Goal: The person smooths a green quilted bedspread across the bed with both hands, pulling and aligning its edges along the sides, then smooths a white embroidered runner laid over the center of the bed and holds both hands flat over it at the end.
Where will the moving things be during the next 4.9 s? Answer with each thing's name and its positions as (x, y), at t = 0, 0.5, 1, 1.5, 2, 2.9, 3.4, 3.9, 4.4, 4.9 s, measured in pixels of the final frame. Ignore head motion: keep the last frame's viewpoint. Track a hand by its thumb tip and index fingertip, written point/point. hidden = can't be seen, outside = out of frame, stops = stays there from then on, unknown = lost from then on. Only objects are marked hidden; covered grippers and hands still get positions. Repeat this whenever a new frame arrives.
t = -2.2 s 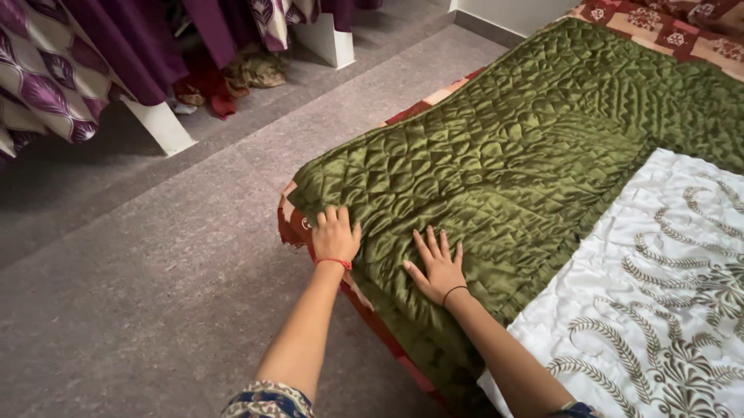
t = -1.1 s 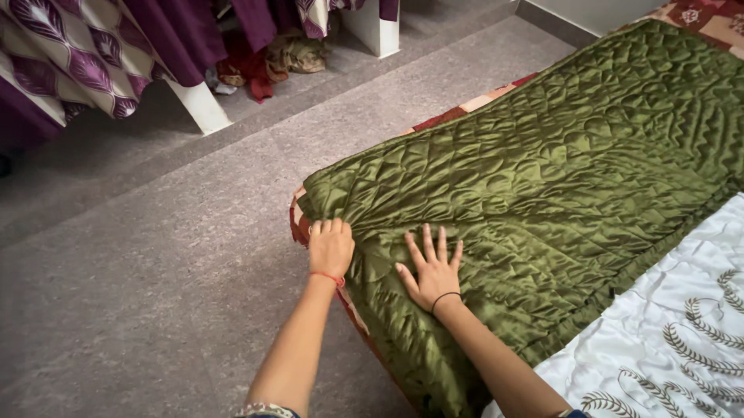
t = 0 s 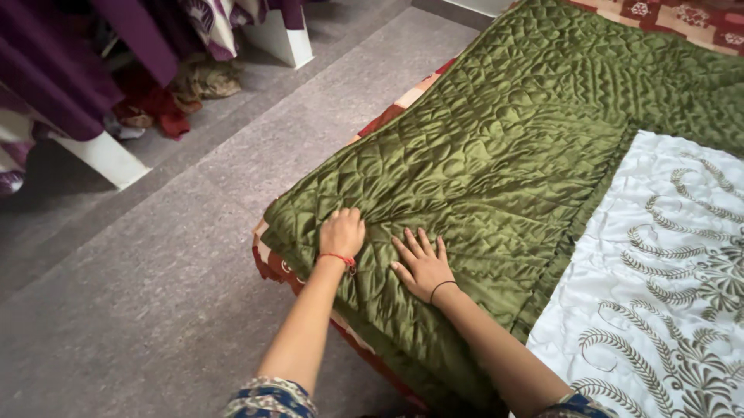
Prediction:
green quilted bedspread with white embroidered center: (541, 180) (521, 182) (515, 185) (518, 173) (535, 161) (492, 185) (504, 179) (511, 159) (494, 161) (500, 165)
left hand: (363, 222)/(355, 220) (302, 221)/(284, 205) (290, 225)/(280, 218) (282, 224)/(277, 221) (290, 223)/(284, 222) (293, 249)/(299, 237) (294, 224)/(302, 227) (334, 200)/(327, 200) (322, 196)/(321, 197) (347, 168)/(342, 172)
right hand: (393, 266)/(395, 237) (358, 273)/(362, 238) (363, 274)/(367, 239) (350, 254)/(348, 221) (356, 257)/(356, 226) (314, 236)/(322, 204) (315, 235)/(323, 202) (317, 230)/(337, 195) (304, 216)/(321, 191) (306, 208)/(321, 192)

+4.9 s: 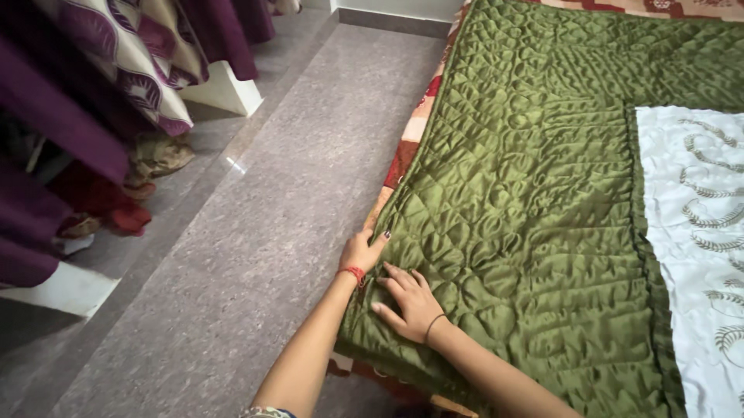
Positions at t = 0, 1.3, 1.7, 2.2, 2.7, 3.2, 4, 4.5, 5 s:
green quilted bedspread with white embroidered center: (564, 192) (567, 186) (577, 195) (603, 183) (568, 185) (561, 188) (585, 174) (566, 172) (558, 166)
left hand: (386, 235)/(376, 238) (394, 202)/(402, 185) (394, 201)/(399, 189) (418, 176)/(425, 167) (405, 176)/(411, 165) (412, 174)/(417, 169) (421, 155)/(427, 149) (425, 149)/(431, 142) (427, 145)/(432, 139)
right hand: (377, 309)/(381, 281) (396, 235)/(405, 207) (397, 235)/(406, 206) (412, 230)/(421, 205) (404, 196)/(428, 178) (395, 189)/(418, 174) (400, 165)/(436, 168) (390, 165)/(425, 144) (389, 158)/(424, 141)

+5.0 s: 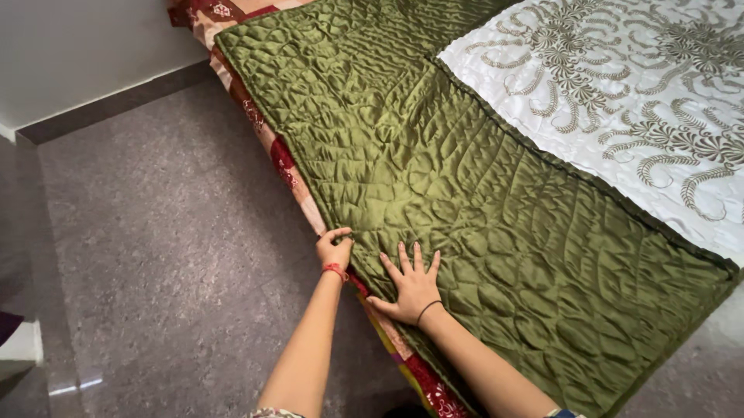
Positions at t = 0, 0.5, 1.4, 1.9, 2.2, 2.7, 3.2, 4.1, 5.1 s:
green quilted bedspread with white embroidered center: (482, 174) (480, 163) (479, 178) (472, 171) (482, 168) (486, 157) (489, 168) (472, 158) (484, 133)
left hand: (349, 239)/(347, 230) (321, 219)/(320, 207) (317, 211)/(316, 203) (324, 195)/(318, 181) (319, 182)/(316, 171) (308, 181)/(310, 168) (312, 155)/(310, 146) (307, 151)/(295, 135) (301, 144)/(297, 131)
right hand: (372, 302)/(383, 252) (358, 296)/(357, 274) (348, 285)/(355, 248) (353, 255)/(366, 221) (359, 243)/(371, 207) (363, 236)/(375, 205) (339, 251)/(355, 206) (347, 221)/(359, 194) (357, 188)/(369, 158)

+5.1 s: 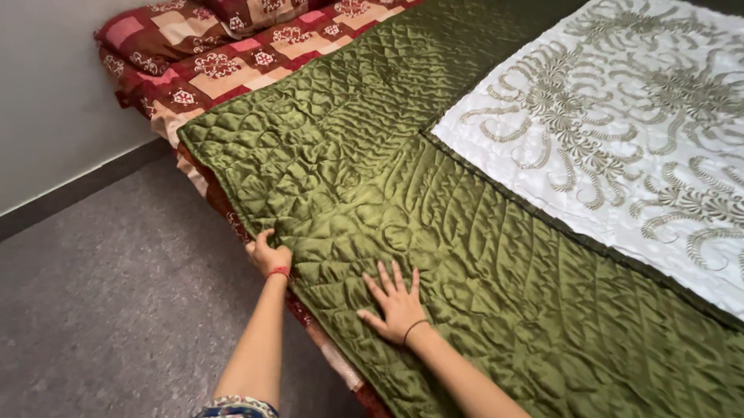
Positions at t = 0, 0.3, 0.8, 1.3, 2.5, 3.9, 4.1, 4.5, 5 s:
green quilted bedspread with white embroidered center: (482, 209) (468, 211) (444, 215) (451, 206) (443, 199) (427, 194) (420, 193) (405, 190) (413, 193)
left hand: (277, 247)/(271, 232) (267, 227)/(255, 215) (254, 237)/(240, 215) (268, 232)/(279, 210) (265, 198)/(248, 196) (245, 204)/(247, 190) (246, 205)/(248, 196) (246, 204)/(248, 201) (252, 205)/(254, 200)
right hand: (359, 313)/(366, 271) (339, 305)/(347, 265) (325, 283)/(341, 252) (313, 278)/(315, 242) (298, 267)/(310, 233) (297, 243)/(313, 214) (300, 239)/(316, 223) (298, 223)/(315, 215) (298, 226)/(316, 222)

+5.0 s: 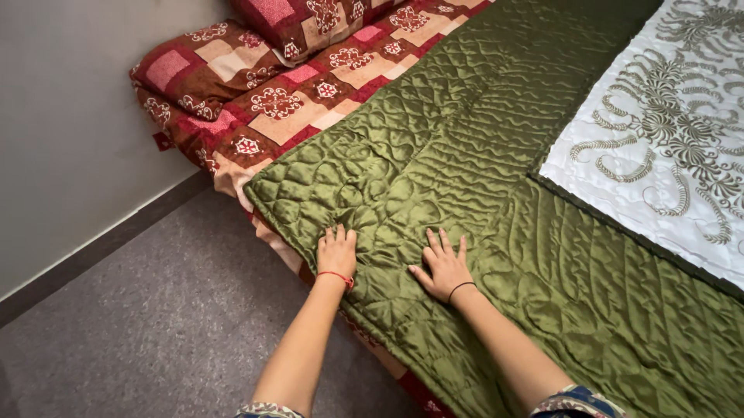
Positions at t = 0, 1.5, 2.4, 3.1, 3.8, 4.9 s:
green quilted bedspread with white embroidered center: (535, 221) (535, 202) (525, 191) (530, 184) (519, 177) (565, 136)
left hand: (347, 242)/(347, 236) (340, 238)/(335, 225) (312, 218)/(274, 200) (299, 212)/(299, 186) (294, 195)/(254, 185) (264, 192)/(255, 203)
right hand: (412, 269)/(427, 260) (397, 258)/(402, 232) (385, 252)/(387, 224) (375, 254)/(375, 223) (350, 273)/(356, 229) (320, 270)/(321, 252)

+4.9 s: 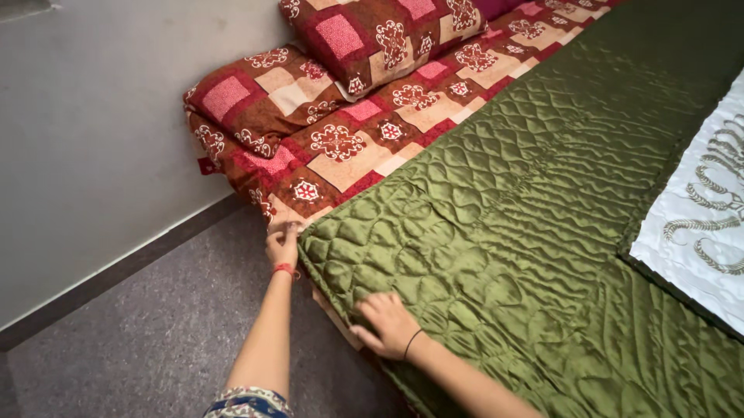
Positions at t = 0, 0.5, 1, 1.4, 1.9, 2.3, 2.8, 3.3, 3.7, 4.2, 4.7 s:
left hand: (295, 222)/(284, 232) (301, 246)/(282, 244) (317, 227)/(287, 208) (305, 204)/(286, 180) (325, 201)/(302, 187) (407, 235)/(404, 206) (414, 233)/(416, 209) (418, 225)/(417, 198) (414, 214)/(411, 179) (421, 215)/(417, 172) (452, 202)/(451, 144)
right hand: (354, 331)/(357, 308) (365, 296)/(367, 263) (373, 280)/(375, 251) (375, 262)/(378, 232) (382, 256)/(387, 229) (427, 247)/(436, 222) (457, 248)/(467, 220) (468, 230)/(480, 201) (458, 231)/(473, 200) (463, 237)/(486, 198) (513, 219)/(550, 171)

